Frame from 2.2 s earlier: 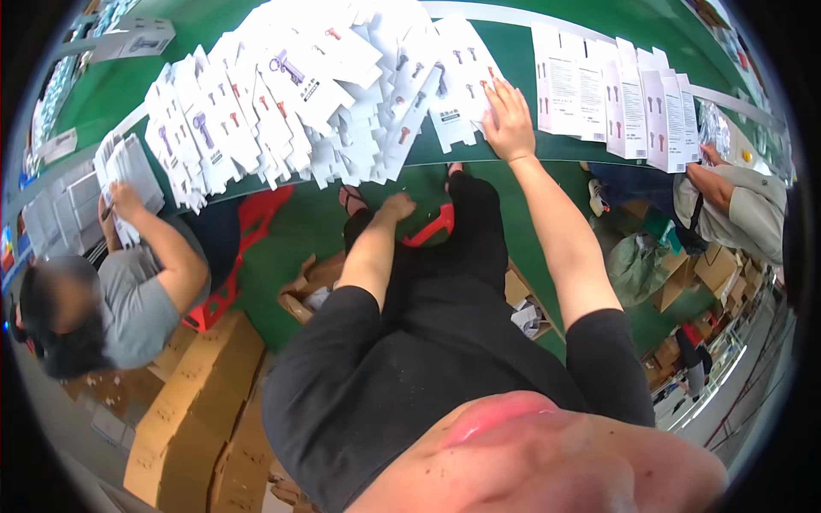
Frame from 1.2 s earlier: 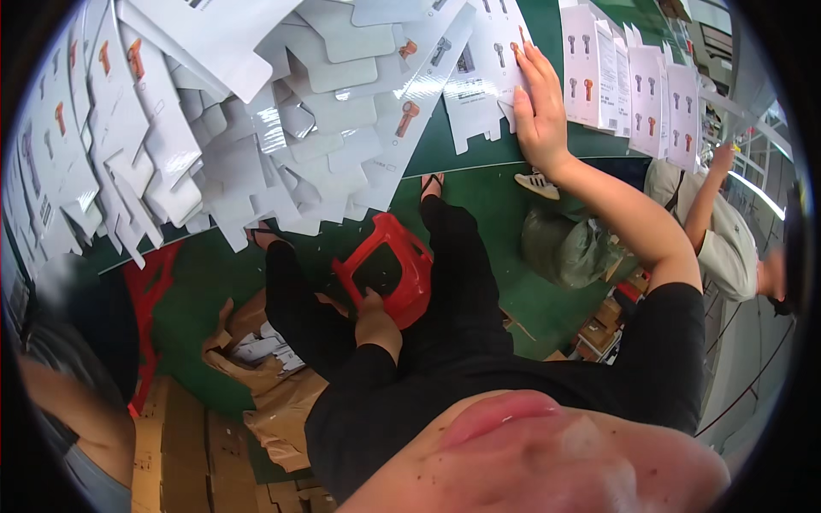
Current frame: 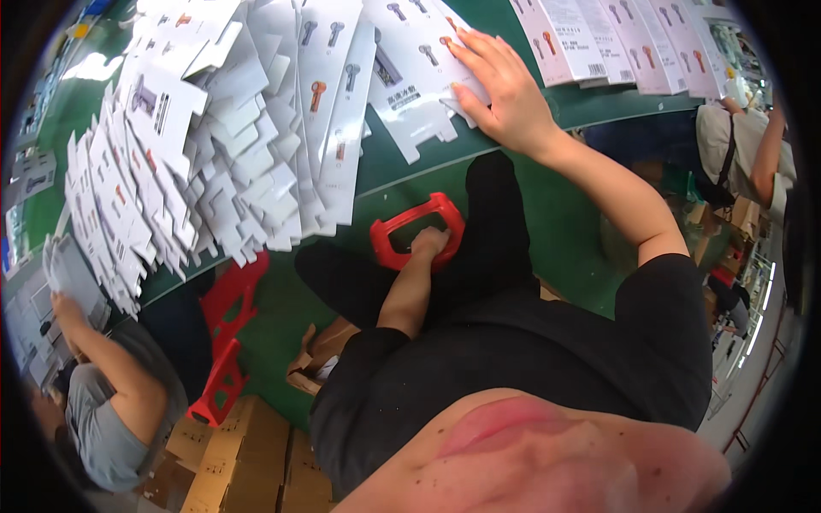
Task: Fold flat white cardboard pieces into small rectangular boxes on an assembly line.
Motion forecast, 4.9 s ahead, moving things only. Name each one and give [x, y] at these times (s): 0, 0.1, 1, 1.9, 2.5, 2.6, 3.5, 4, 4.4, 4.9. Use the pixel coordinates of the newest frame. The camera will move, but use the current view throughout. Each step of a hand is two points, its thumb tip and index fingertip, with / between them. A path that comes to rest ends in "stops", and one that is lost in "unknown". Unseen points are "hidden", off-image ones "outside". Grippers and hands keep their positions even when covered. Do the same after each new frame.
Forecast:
red plastic stool: [416, 232] [416, 231] [441, 262] stops
left hand: [447, 231]/[435, 238] [446, 229]/[433, 235] [436, 151]/[448, 145] [450, 143]/[437, 83] unknown
right hand: [466, 86]/[454, 45] [463, 80]/[452, 44] [460, 49]/[457, 22] [446, 60]/[446, 24] [428, 58]/[433, 21] [428, 53]/[435, 15] [464, 46]/[471, 25] [459, 51]/[464, 30] [458, 58]/[461, 35] [530, 195]/[534, 181]

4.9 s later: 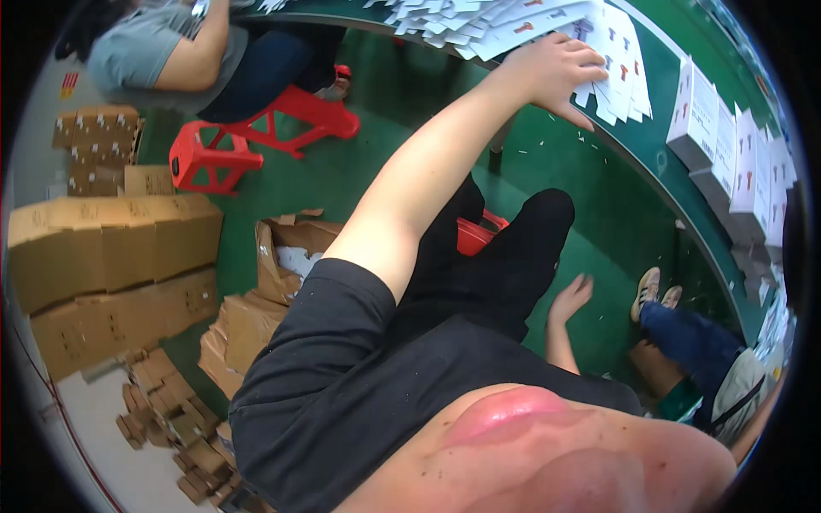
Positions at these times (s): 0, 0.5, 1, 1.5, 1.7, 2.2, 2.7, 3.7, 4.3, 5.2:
white printed cardboard box: [613, 64] [613, 64] [613, 64] [613, 64] [613, 64] [598, 101] [613, 143] [464, 202] [479, 197] [508, 221]
left hand: [590, 114]/[602, 75] [589, 128]/[605, 81] [576, 126]/[587, 80] [578, 120]/[592, 70] [556, 104]/[569, 59] [574, 102]/[577, 68] [576, 146]/[600, 145] [459, 159]/[477, 113] [521, 224]/[524, 156] [536, 194]/[549, 191]
right hand: [578, 276]/[589, 272] [536, 333]/[545, 331] [492, 343]/[498, 341] [465, 359]/[467, 356] [450, 375]/[452, 370] [457, 366]/[464, 361] [514, 324]/[527, 318] [494, 199]/[522, 176] [554, 210]/[570, 131] [556, 211]/[576, 152]

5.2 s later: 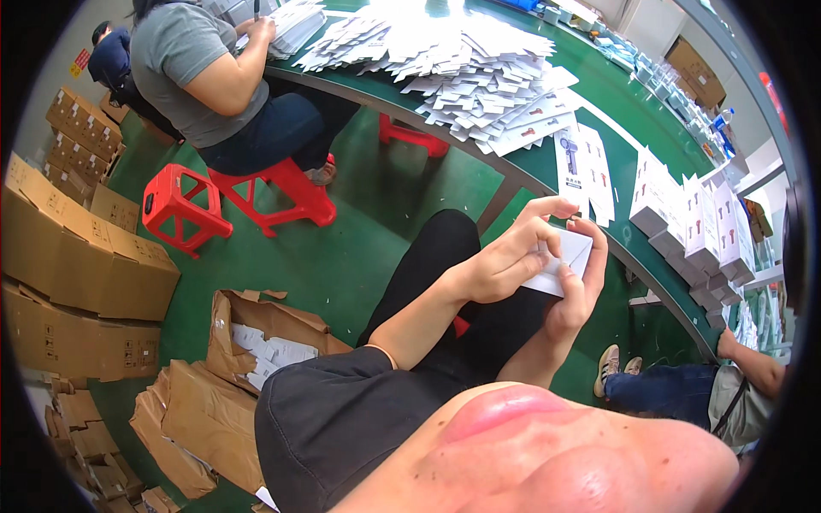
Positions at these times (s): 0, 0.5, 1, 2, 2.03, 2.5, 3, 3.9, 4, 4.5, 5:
white printed cardboard box: [558, 259] [563, 280] [629, 267] [674, 116] stops
white printed cardboard box: [584, 167] [584, 167] [584, 167] [617, 249] [612, 253] [551, 238] [505, 246] [553, 219] [547, 216] [553, 230] [560, 248]
left hand: [546, 261]/[560, 254] [545, 316]/[569, 255] [578, 264]/[593, 232] [562, 283]/[606, 249] [560, 280]/[602, 245] [501, 245]/[523, 195] [492, 251]/[519, 205] [515, 252]/[543, 207] [520, 230]/[539, 194] [533, 262]/[546, 256] [536, 291]/[559, 232]
right hand: [561, 273]/[577, 224] [581, 285]/[595, 237] [592, 328]/[635, 319] [576, 275]/[640, 205] [573, 274]/[633, 202] [507, 281]/[518, 210] [505, 289]/[534, 212] [532, 269]/[556, 209] [527, 269]/[542, 213] [547, 264]/[559, 214] [544, 274]/[568, 224]

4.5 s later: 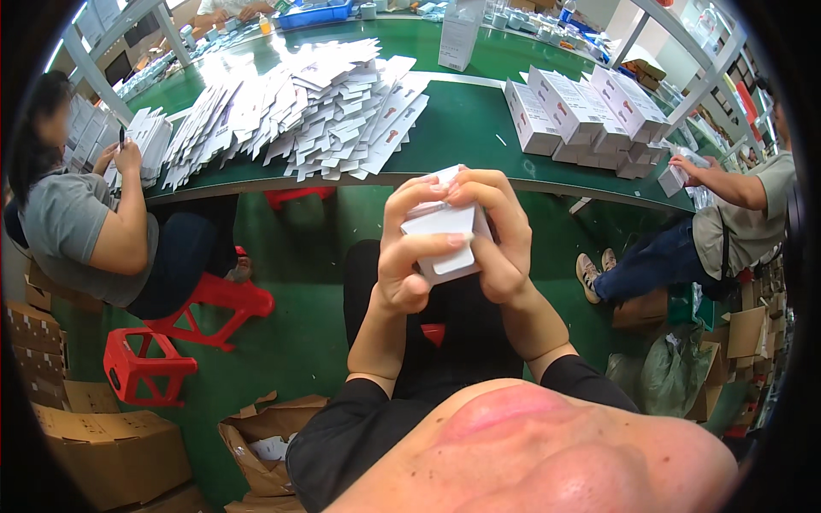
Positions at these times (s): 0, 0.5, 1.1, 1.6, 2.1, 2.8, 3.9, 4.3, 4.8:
white printed cardboard box: [446, 228] [462, 238] [515, 122] [551, 97] [542, 95] stops
white printed cardboard box: hidden hidden hidden hidden hidden [328, 65] [353, 72] [431, 29] [389, 44]
left hand: [452, 256]/[459, 246] [472, 275]/[458, 217] [366, 78]/[338, 40] [365, 87]/[337, 76] [370, 92]/[342, 69] [361, 85]/[333, 72] [358, 88]/[354, 66] [411, 40]/[399, 24] [358, 51]/[358, 39]
right hand: [466, 249]/[450, 201] [469, 258]/[463, 205] [516, 170]/[530, 137] [540, 114]/[556, 93] [443, 128]/[455, 110] [438, 133]/[451, 123] [437, 126]/[458, 100] [416, 45]/outside [395, 73]/[379, 9]

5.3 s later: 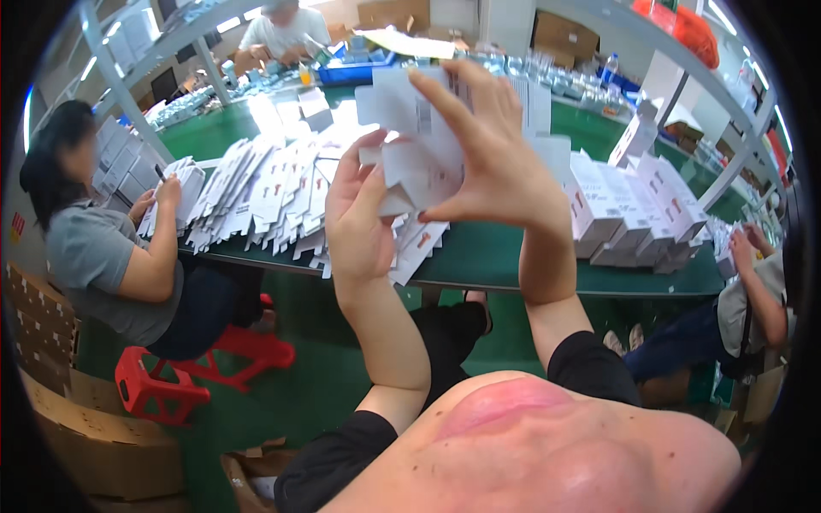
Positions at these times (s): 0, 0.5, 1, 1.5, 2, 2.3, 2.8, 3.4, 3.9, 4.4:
white printed cardboard box: [430, 139] [373, 206] [362, 220] [369, 211] [398, 202] [387, 225] [591, 159] [593, 192] stops
left hand: [379, 169]/[376, 130] [339, 287]/[287, 182] [412, 273]/[267, 239] [343, 229]/[329, 193] [394, 234]/[384, 211] [353, 247]/[334, 188] [492, 168]/[475, 131] [522, 207]/[533, 201] [430, 152]/[430, 127] [408, 153]/[375, 150]
right hand: [429, 203]/[407, 92] [409, 271]/[372, 132] [396, 254]/[352, 156] [394, 222]/[350, 168] [430, 215]/[373, 161] [394, 244]/[359, 166] [589, 182]/[617, 141] [533, 240]/[533, 213] [553, 183]/[562, 168] [590, 172]/[578, 174]

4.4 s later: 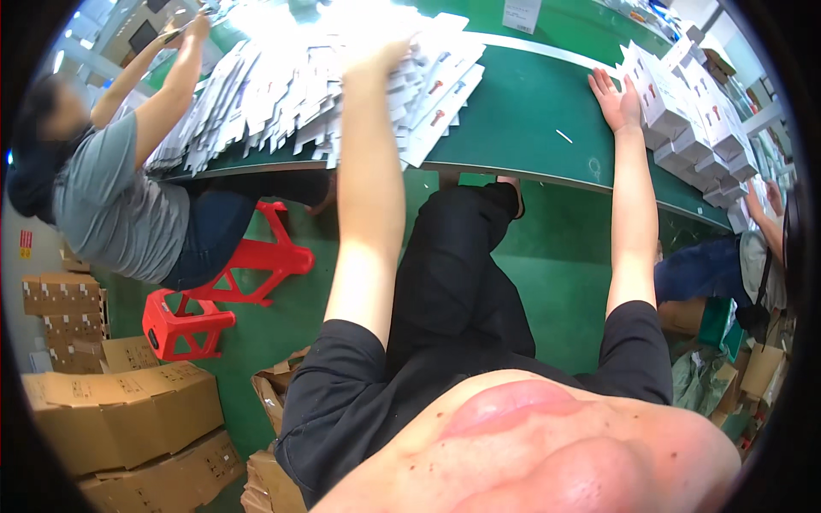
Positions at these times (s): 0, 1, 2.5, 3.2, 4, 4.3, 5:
white printed cardboard box: [378, 26] [622, 118] [550, 210] [564, 199] [591, 124] [708, 108] [706, 104]
left hand: [414, 35]/[377, 36] [573, 212]/[594, 156] [541, 204]/[557, 179] [575, 236]/[538, 137] [571, 183]/[562, 156] [549, 183]/[558, 172] [566, 264]/[571, 261]
right hand: [619, 73]/[605, 73] [564, 184]/[632, 119] [559, 205]/[569, 161] [575, 215]/[580, 129] [579, 203]/[616, 162] [695, 119]/[724, 99] [592, 114]/[603, 93]

